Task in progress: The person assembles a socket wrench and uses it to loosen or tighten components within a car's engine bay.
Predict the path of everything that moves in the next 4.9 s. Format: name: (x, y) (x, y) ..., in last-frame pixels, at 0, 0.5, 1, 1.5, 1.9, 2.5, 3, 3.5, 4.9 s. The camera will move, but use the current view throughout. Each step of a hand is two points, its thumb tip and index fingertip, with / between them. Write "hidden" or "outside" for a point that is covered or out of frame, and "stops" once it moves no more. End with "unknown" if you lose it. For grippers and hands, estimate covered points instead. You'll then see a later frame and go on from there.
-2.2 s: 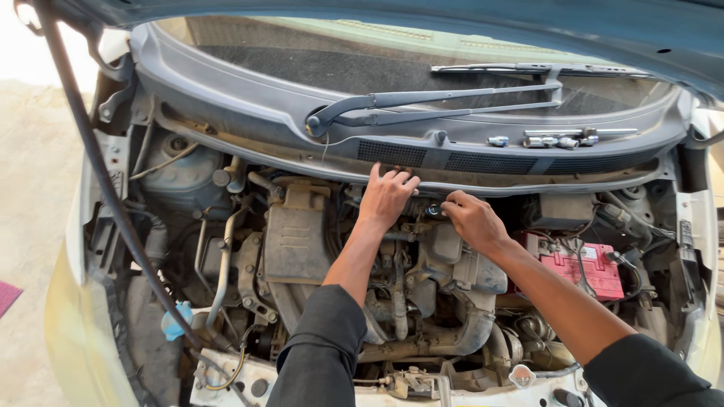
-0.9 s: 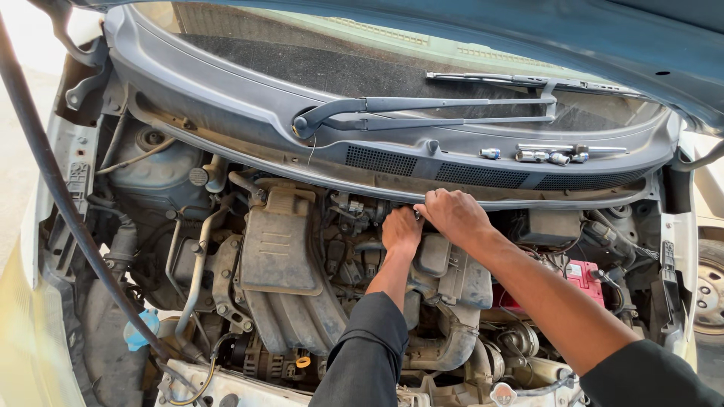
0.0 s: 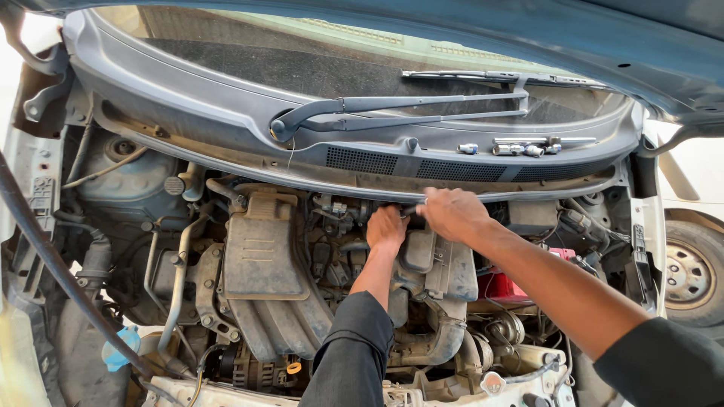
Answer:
chrome ratchet socket wrench: (415, 209) (406, 212) (409, 214) (404, 211) (408, 211) (407, 216) (408, 217) (544, 297) outside
left hand: (409, 218)/(397, 213) (407, 216)/(394, 217) (408, 218)/(396, 217) (406, 217)/(394, 218) (403, 215)/(397, 220) (406, 221)/(398, 222) (410, 220)/(399, 218) (437, 230)/(414, 207) (479, 328)/(470, 322)
right hand: (421, 209)/(433, 206) (423, 216)/(413, 204) (420, 212)/(435, 209) (424, 213)/(425, 207) (415, 222)/(421, 213) (416, 219)/(425, 217) (414, 219)/(428, 221) (567, 326)/(554, 334) outside

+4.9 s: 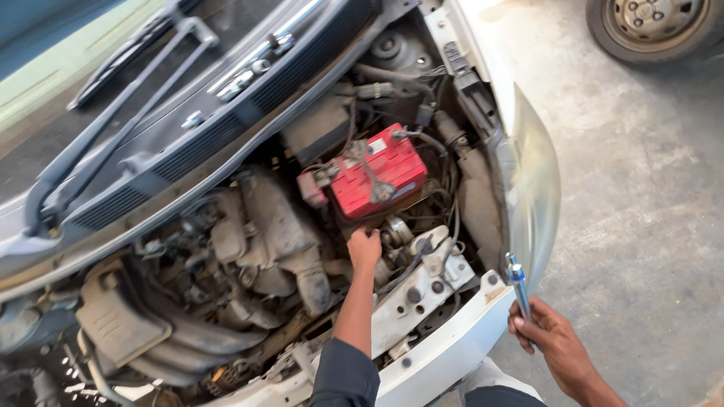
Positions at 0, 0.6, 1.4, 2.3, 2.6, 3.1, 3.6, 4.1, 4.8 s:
chrome ratchet socket wrench: (521, 294) (503, 260) (402, 203) (400, 229) (458, 231) (457, 223) (459, 232) (457, 232) (451, 223)
left hand: (374, 228)/(370, 224) (368, 218)/(364, 218) (375, 210)/(377, 205) (401, 205)/(404, 210) (404, 207)/(401, 208) (421, 237)/(413, 227) (448, 233)/(438, 226) (433, 233)/(427, 236) (444, 233)/(441, 223)
right hand: (516, 318)/(510, 315) (508, 278)/(499, 268) (411, 209)/(403, 198) (405, 240)/(396, 226) (447, 239)/(452, 239) (444, 240)/(449, 238) (452, 242)/(454, 242) (453, 241)/(456, 242) (450, 229)/(454, 231)

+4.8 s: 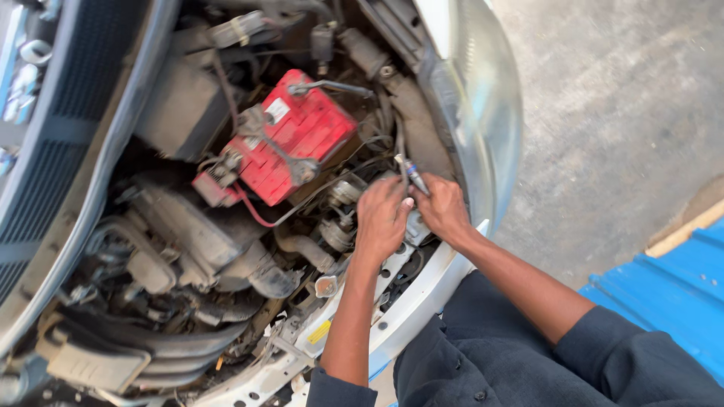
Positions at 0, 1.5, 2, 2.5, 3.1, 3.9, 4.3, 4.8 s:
chrome ratchet socket wrench: (416, 179) (333, 193) (335, 188) (335, 187) (294, 229) (276, 249) (269, 234) (276, 243)
left hand: (407, 202)/(403, 186) (310, 203)/(312, 197) (322, 214)/(313, 210) (335, 228)/(328, 217) (317, 232)/(309, 218) (278, 252)/(274, 230) (272, 231)/(275, 222) (253, 257)/(258, 250)
right hand: (415, 188)/(420, 186) (341, 209)/(337, 191) (340, 205)/(346, 194) (338, 205)/(346, 192) (295, 228)/(289, 224) (287, 251)/(274, 245) (275, 243)/(263, 226) (300, 236)/(281, 225)

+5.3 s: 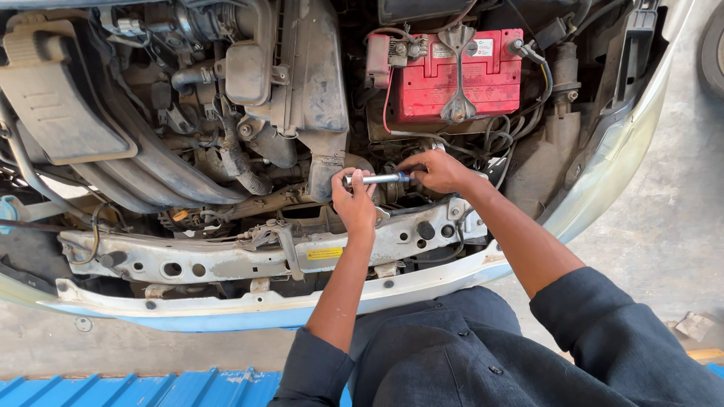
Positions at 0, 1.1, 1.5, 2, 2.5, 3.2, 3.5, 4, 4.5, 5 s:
left hand: (358, 172)/(357, 171) (373, 194)/(370, 191) (379, 192)/(372, 190) (375, 195)/(375, 188) (380, 193)/(371, 188) (379, 196)/(372, 187) (385, 189)/(373, 188) (384, 194)/(378, 187) (386, 196)/(383, 186) (387, 192)/(384, 183)
right hand: (415, 178)/(400, 167) (411, 198)/(403, 180) (410, 198)/(404, 181) (410, 196)/(403, 179) (404, 198)/(405, 180) (403, 198)/(402, 182) (407, 197)/(399, 184) stops

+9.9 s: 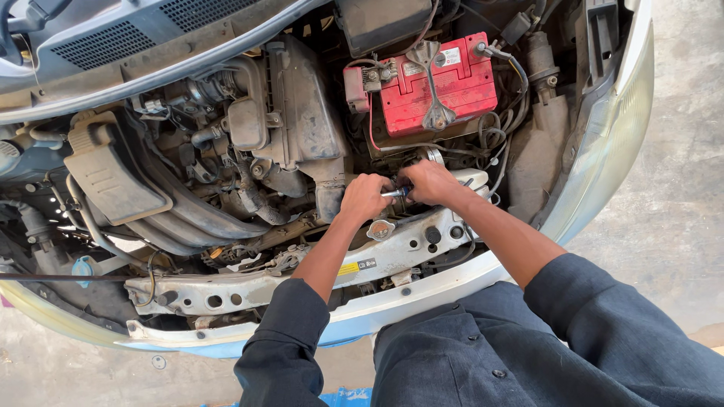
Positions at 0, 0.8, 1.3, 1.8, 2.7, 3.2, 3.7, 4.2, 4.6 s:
chrome ratchet socket wrench: (395, 193) (426, 243) (447, 277) (444, 324) (354, 385) (358, 360) (354, 358) (362, 348) (362, 346)
left hand: (392, 202)/(391, 190) (422, 238)/(433, 234) (446, 272)/(457, 274) (404, 306)/(444, 320) (309, 364)/(339, 376) (318, 332)/(344, 353) (314, 327)/(341, 348) (322, 317)/(349, 340) (322, 315)/(348, 338)
right hand: (411, 200)/(402, 183) (435, 264)/(433, 255) (455, 293)/(455, 285) (446, 339)/(445, 321) (421, 161)/(446, 144) (418, 164)/(446, 152) (427, 161)/(452, 146) (394, 191)/(407, 173) (397, 182)/(406, 164)

